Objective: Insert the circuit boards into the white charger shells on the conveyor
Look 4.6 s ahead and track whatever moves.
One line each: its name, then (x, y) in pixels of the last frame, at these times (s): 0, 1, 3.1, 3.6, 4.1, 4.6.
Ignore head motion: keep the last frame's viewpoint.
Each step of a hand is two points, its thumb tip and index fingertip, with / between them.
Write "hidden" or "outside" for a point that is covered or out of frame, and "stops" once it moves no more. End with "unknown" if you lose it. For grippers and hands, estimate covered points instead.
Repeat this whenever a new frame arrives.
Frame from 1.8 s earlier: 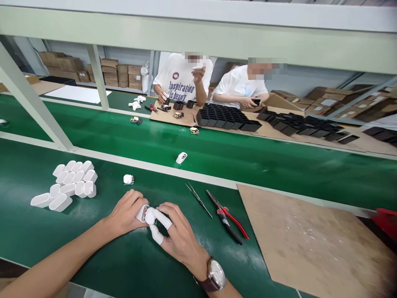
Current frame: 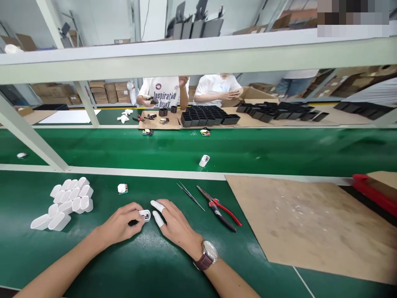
white charger shell: (145, 215) (171, 161) stops
white charger shell: hidden hidden (138, 212) (132, 214) (134, 221) (136, 222)
circuit board with white cap: (123, 189) (123, 189) (161, 209) (153, 211) (153, 211) (144, 222)
left hand: (143, 223)/(144, 226) (88, 213)/(87, 206) (146, 215)/(142, 196) (136, 221)/(135, 200) (136, 239)/(141, 206) (142, 231)/(145, 210)
right hand: (159, 214)/(151, 202) (148, 209)/(147, 197) (158, 214)/(160, 196) (161, 216)/(164, 197) (160, 217)/(158, 201) (153, 230)/(146, 217)

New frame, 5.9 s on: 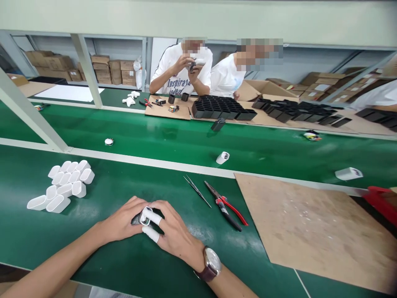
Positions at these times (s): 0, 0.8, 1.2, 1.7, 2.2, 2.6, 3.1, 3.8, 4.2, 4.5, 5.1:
white charger shell: (146, 216) (148, 213) (163, 210) (173, 145) (212, 167) stops
white charger shell: hidden hidden hidden hidden hidden hidden (72, 191) (118, 196) (137, 199) (134, 205) (138, 210)
circuit board with white cap: (109, 142) (109, 142) (109, 142) (109, 142) (169, 147) (154, 222) (153, 209) (155, 205) (154, 204) (147, 204) (145, 208)
left hand: (148, 224)/(155, 209) (141, 218)/(148, 218) (142, 196)/(142, 196) (123, 144)/(120, 144) (159, 150)/(160, 143) (161, 215)/(156, 187) (79, 193)/(80, 194) (121, 202)/(120, 204) (139, 211)/(138, 187) (143, 219)/(139, 185) (147, 214)/(146, 199)
right hand: (147, 225)/(143, 212) (160, 213)/(156, 199) (163, 212)/(156, 200) (160, 213)/(155, 205) (168, 204)/(164, 193) (160, 210)/(159, 197) (156, 208)/(155, 203) (160, 210)/(149, 201) (161, 205)/(158, 192) (158, 210)/(154, 197) (155, 220)/(150, 209)

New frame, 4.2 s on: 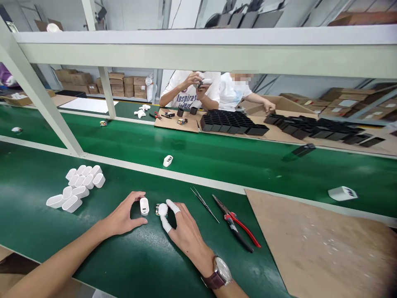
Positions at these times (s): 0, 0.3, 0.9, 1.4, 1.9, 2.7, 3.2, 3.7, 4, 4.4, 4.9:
white charger shell: (144, 206) (138, 206) (146, 207) (147, 212) (145, 212) (147, 215) (141, 219) (133, 218) (132, 219) (132, 222) (148, 224)
circuit board with white cap: (161, 209) (157, 211) (153, 215) (150, 217) (148, 222) (152, 219) (149, 221) (147, 222) (147, 222) (148, 223) (154, 221)
metal tweezers: (205, 204) (205, 204) (205, 204) (205, 204) (205, 204) (205, 204) (169, 211) (164, 218) (164, 219) (177, 204) (180, 203)
left hand: (145, 219)/(145, 195) (148, 227)/(146, 192) (153, 223)/(153, 208) (155, 229)/(154, 211) (155, 234)/(156, 219) (147, 228)/(151, 222) (149, 225)/(153, 215) (149, 227)/(152, 210) (149, 227)/(152, 213) (148, 227)/(152, 218) (149, 223)/(150, 226)
right hand: (167, 215)/(165, 202) (164, 219)/(161, 205) (160, 229)/(157, 217) (159, 229)/(153, 219) (149, 232)/(148, 219) (166, 217)/(162, 204) (177, 215)/(169, 207) (168, 222)/(163, 224) (167, 223)/(164, 229) (183, 209)/(175, 206) (166, 203)/(161, 197)

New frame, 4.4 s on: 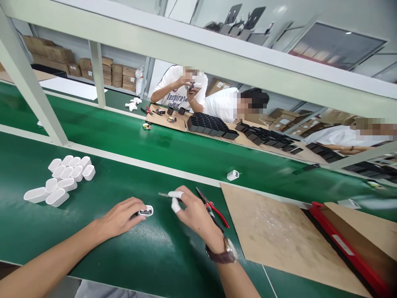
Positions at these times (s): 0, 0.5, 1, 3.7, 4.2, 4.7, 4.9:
white charger shell: (146, 211) (163, 211) (189, 193) (243, 163) stops
white charger shell: hidden hidden hidden (57, 191) (130, 183) (139, 200) (139, 200)
circuit board with white cap: (40, 123) (40, 123) (40, 123) (40, 123) (40, 123) (124, 143) (129, 144)
metal tweezers: (167, 195) (173, 198) (177, 201) stops
left hand: (143, 217)/(147, 209) (144, 213)/(145, 216) (142, 184)/(137, 183) (67, 194)/(63, 175) (129, 193)/(126, 187) (129, 160)/(129, 149) (133, 150)/(132, 141)
right hand: (175, 199)/(168, 197) (159, 195)/(155, 189) (156, 205)/(152, 200) unknown

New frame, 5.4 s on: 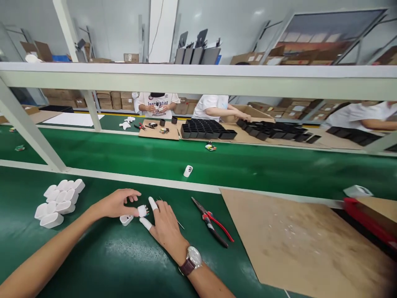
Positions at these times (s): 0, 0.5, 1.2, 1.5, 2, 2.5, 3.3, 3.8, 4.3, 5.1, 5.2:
white charger shell: (127, 219) (123, 214) (122, 216) (126, 216) (125, 217) (129, 221) (134, 223) (133, 216) (130, 218) stops
circuit board with white cap: (143, 210) (133, 207) (121, 204) (107, 207) (106, 210) (111, 212) (119, 214) (108, 215) (97, 216) (115, 213) (116, 213)
metal tweezers: (179, 223) (179, 223) (179, 223) (179, 223) (179, 223) (179, 223) (179, 223) (162, 219) (145, 215) (150, 219) (151, 219)
left hand: (138, 217)/(142, 197) (128, 224)/(129, 207) (121, 227)/(127, 202) (125, 223)/(130, 202) (126, 223)/(131, 204) (128, 226)/(133, 208) (129, 233)/(136, 206) (131, 227)/(136, 226) (133, 230)/(132, 208) (131, 227)/(131, 208) (131, 227)/(131, 211)
right hand: (144, 217)/(148, 199) (144, 220)/(141, 208) (146, 218)/(138, 206) (141, 224)/(135, 209) (140, 227)/(131, 215) (137, 228)/(130, 220) (135, 227)/(130, 218) unknown

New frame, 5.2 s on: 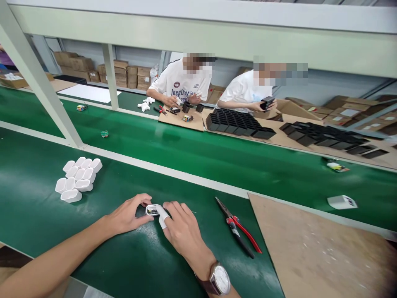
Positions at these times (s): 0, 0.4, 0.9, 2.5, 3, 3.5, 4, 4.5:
white charger shell: (153, 210) (155, 210) (159, 211) hidden (209, 170) stops
white charger shell: hidden hidden hidden hidden hidden hidden (106, 189) (145, 202)
circuit board with white cap: (105, 133) (105, 133) (105, 133) hidden (173, 209) (169, 212) (164, 215) (172, 212)
metal tweezers: (171, 212) (179, 202) hidden hidden (189, 207) stops
left hand: (150, 217)/(151, 200) (151, 216)/(152, 210) (150, 215)/(157, 216) unknown
right hand: (167, 215)/(161, 220) (182, 206)/(174, 204) (176, 207)/(171, 198) unknown

